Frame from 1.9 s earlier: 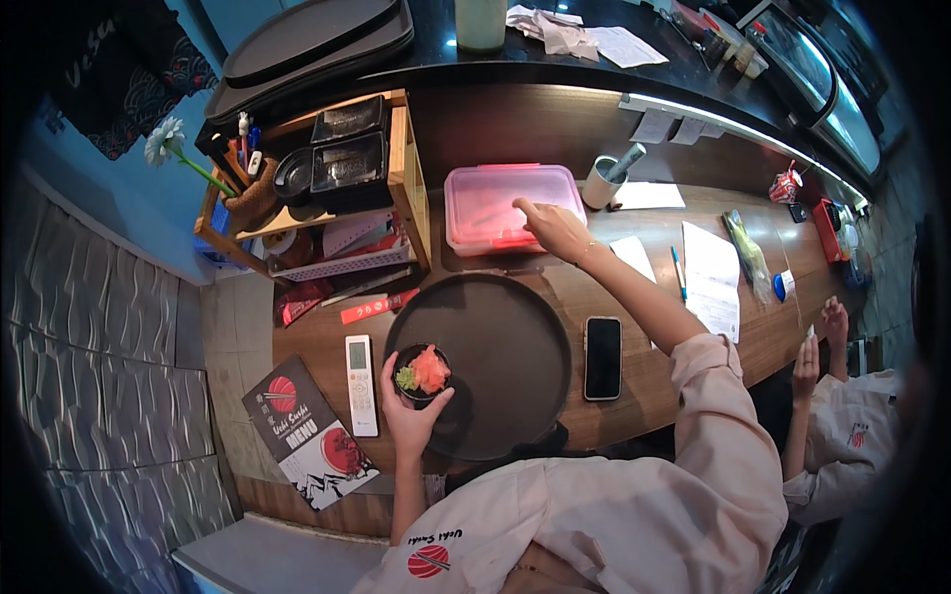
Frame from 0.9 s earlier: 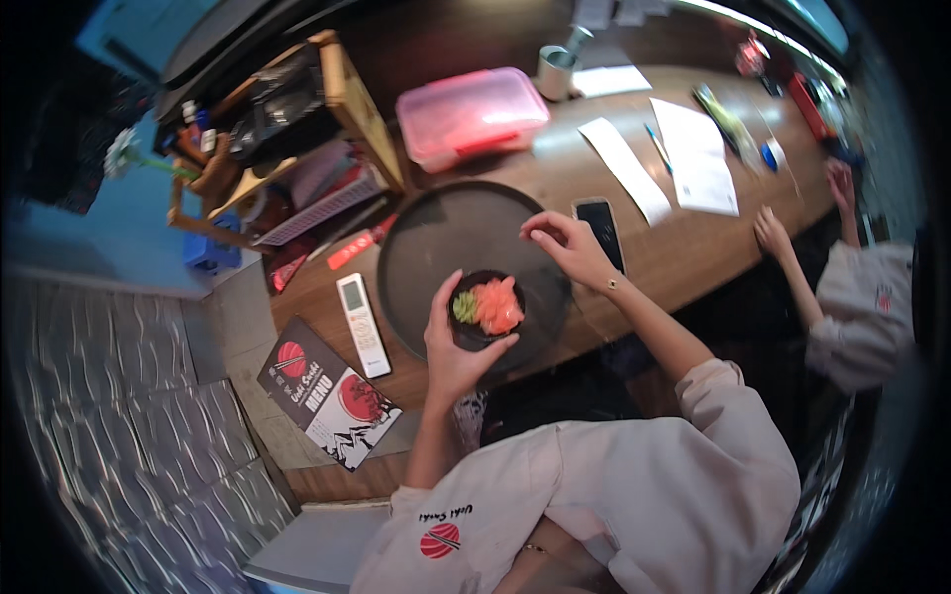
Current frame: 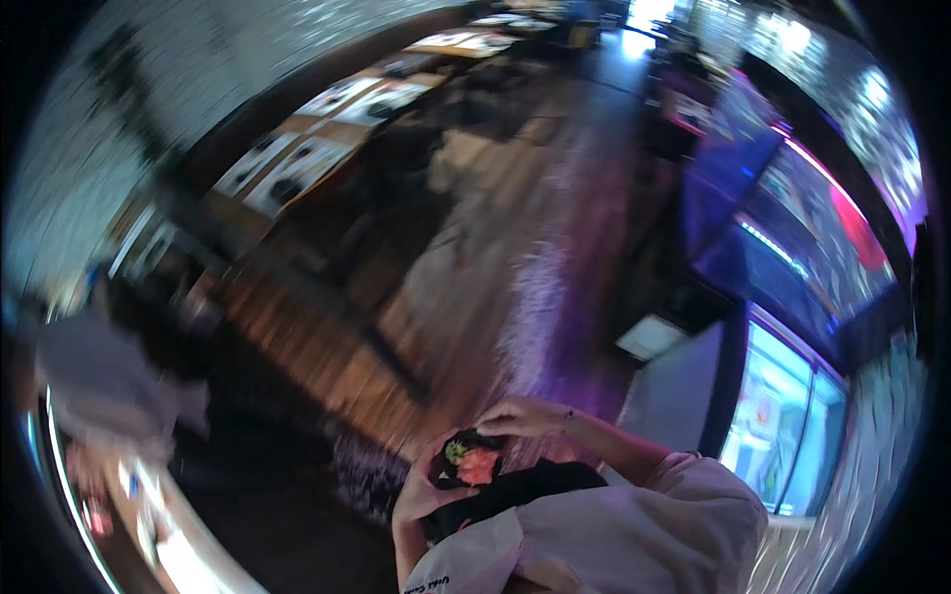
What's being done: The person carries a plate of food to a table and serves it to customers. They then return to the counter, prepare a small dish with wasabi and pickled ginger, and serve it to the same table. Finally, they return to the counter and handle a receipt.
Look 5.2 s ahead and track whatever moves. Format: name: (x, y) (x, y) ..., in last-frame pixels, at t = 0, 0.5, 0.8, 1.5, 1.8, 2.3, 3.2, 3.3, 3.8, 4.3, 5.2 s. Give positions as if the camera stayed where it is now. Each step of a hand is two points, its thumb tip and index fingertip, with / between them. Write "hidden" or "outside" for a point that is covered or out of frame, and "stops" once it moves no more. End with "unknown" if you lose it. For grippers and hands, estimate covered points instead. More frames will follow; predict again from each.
small black dish of wasabi and pickled ginger: (468, 460) (559, 248) (593, 165) (593, 70) (610, 62) (603, 44) (620, 35) (620, 34) (639, 42) (662, 59) (665, 57)
left hand: (481, 490)/(458, 429) (549, 271)/(560, 240) (580, 180)/(596, 169) (587, 71)/(588, 69) (601, 65)/(603, 67) (596, 48)/(595, 48) (615, 37)/(616, 39) (615, 36)/(616, 38) (635, 39)/(637, 42) (651, 40)/(654, 43) (645, 51)/(645, 54)
right hand: (479, 432)/(472, 428) (566, 258)/(554, 270) (600, 177)/(590, 187) (598, 81)/(594, 86) (617, 69)/(614, 73) (608, 48)/(606, 51) (624, 38)/(623, 41) (624, 38)/(623, 40) (643, 49)/(641, 50) (664, 63)/(662, 64) (657, 56)/(657, 58)

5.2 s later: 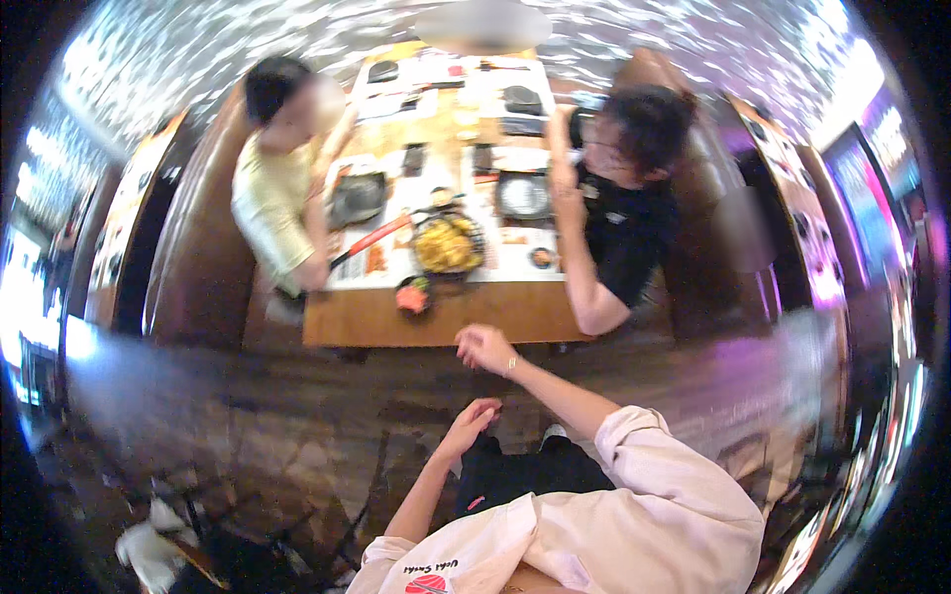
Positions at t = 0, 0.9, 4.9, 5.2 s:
left hand: (492, 411)/(498, 404) (681, 350)/(667, 364) (910, 296)/(912, 295) (910, 296)/(913, 295)
right hand: (462, 341)/(458, 341) (726, 461)/(724, 459) unknown

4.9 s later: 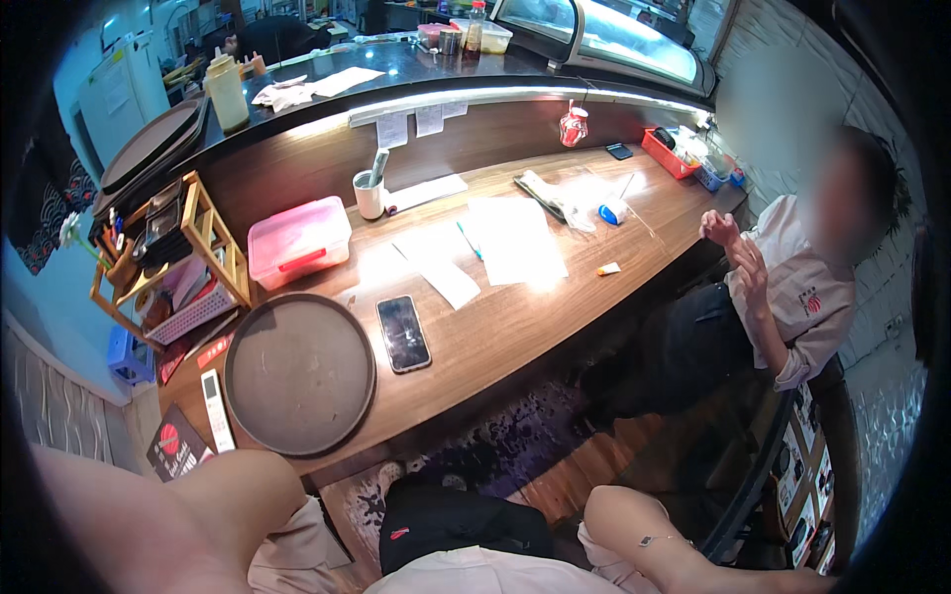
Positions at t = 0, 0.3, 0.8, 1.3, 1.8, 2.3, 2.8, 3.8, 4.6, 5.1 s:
small white and orange ointment tube: (608, 269) (608, 269) (608, 269) (608, 269) (608, 269) (608, 269) (606, 265) (556, 255) (547, 275) (548, 279)
left hand: (253, 499)/(186, 496) (199, 321)/(149, 265) (233, 226)/(205, 166) (339, 198)/(321, 145) (489, 381)/(494, 368) (497, 376)/(505, 352) (506, 374)/(515, 351) unknown

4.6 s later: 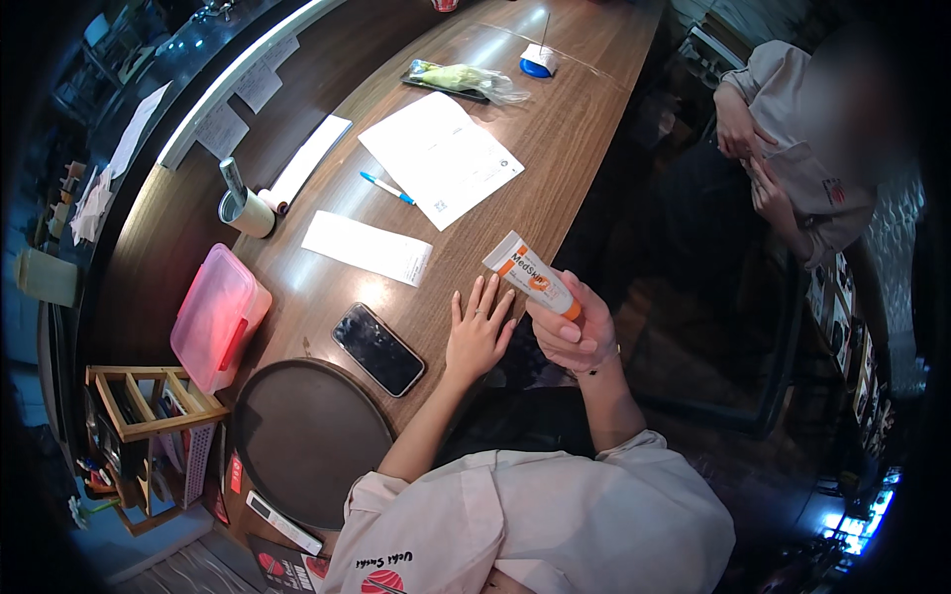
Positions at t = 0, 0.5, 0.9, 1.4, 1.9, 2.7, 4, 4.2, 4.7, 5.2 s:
small white and orange ointment tube: (532, 275) (533, 273) (536, 271) (536, 272) (536, 269) (488, 257) (490, 248) stops
right hand: (569, 267)/(517, 272) (567, 269)/(520, 270) (568, 267)/(524, 273) (569, 270)/(521, 274) (568, 267)/(524, 274) (503, 266)/(501, 256) (432, 352)/(426, 345) stops

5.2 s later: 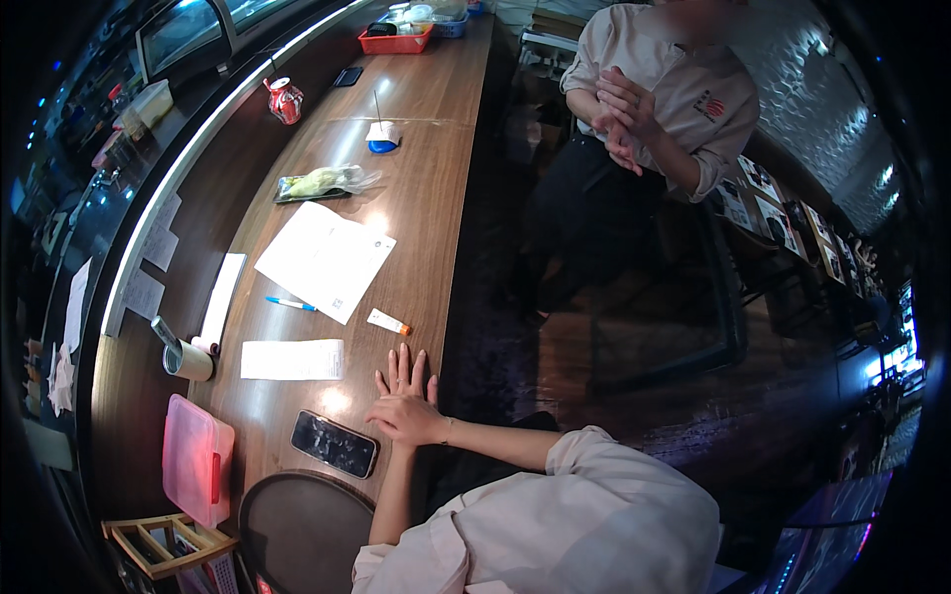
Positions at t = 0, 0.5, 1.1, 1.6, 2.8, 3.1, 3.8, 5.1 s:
left hand: (433, 378)/(419, 348) (432, 378)/(418, 349) (443, 377)/(428, 348) (446, 367)/(428, 341) (144, 340)/(132, 332) (95, 344)/(87, 328) (87, 357)/(84, 346) (49, 318)/(48, 312)
right hand: (377, 427)/(370, 423) (378, 423)/(371, 420) (389, 415)/(379, 413) (389, 410)/(379, 409) (411, 392)/(399, 393) stops

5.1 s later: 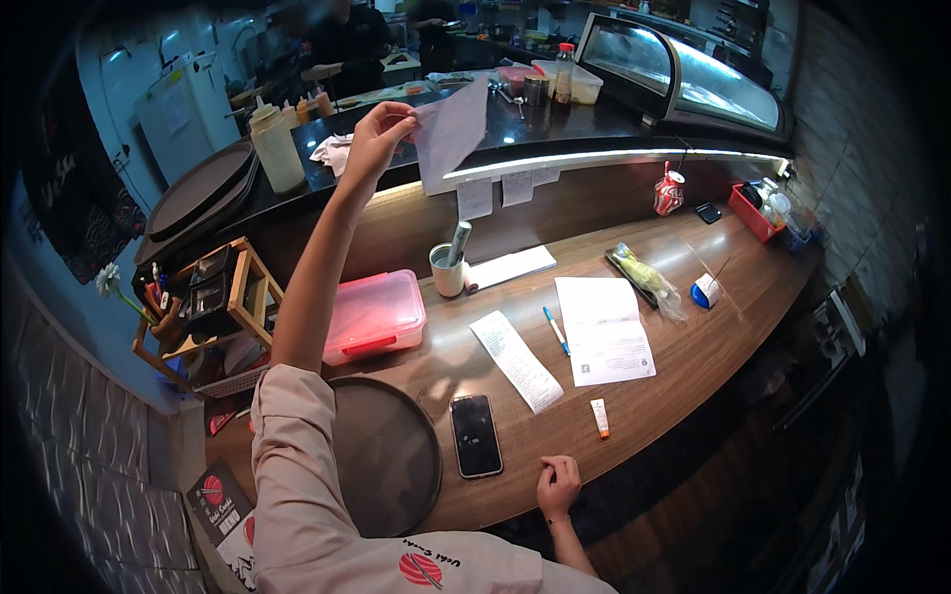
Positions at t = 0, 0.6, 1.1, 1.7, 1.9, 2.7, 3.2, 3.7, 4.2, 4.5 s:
handwritten paper receipt: (450, 134) (461, 214) (534, 385) (457, 462) (435, 443) (427, 437) (395, 423) (418, 418) (405, 407) (402, 411)
left hand: (412, 118)/(413, 114) (412, 167)/(416, 161) (475, 406)/(492, 389) (399, 473)/(408, 468) (384, 462)/(396, 455) (346, 467)/(337, 449) (392, 453)/(359, 432) (407, 453)/(383, 427) (391, 438)/(349, 413) (398, 430)/(363, 414)
right hand: (552, 466)/(547, 461) (552, 466)/(547, 460) (560, 430)/(526, 430) (480, 463)/(468, 456) (477, 457)/(468, 447) (466, 451)/(456, 442) (428, 443)/(418, 429) (449, 443)/(440, 425) (438, 432)/(430, 417) (431, 438)/(422, 422)

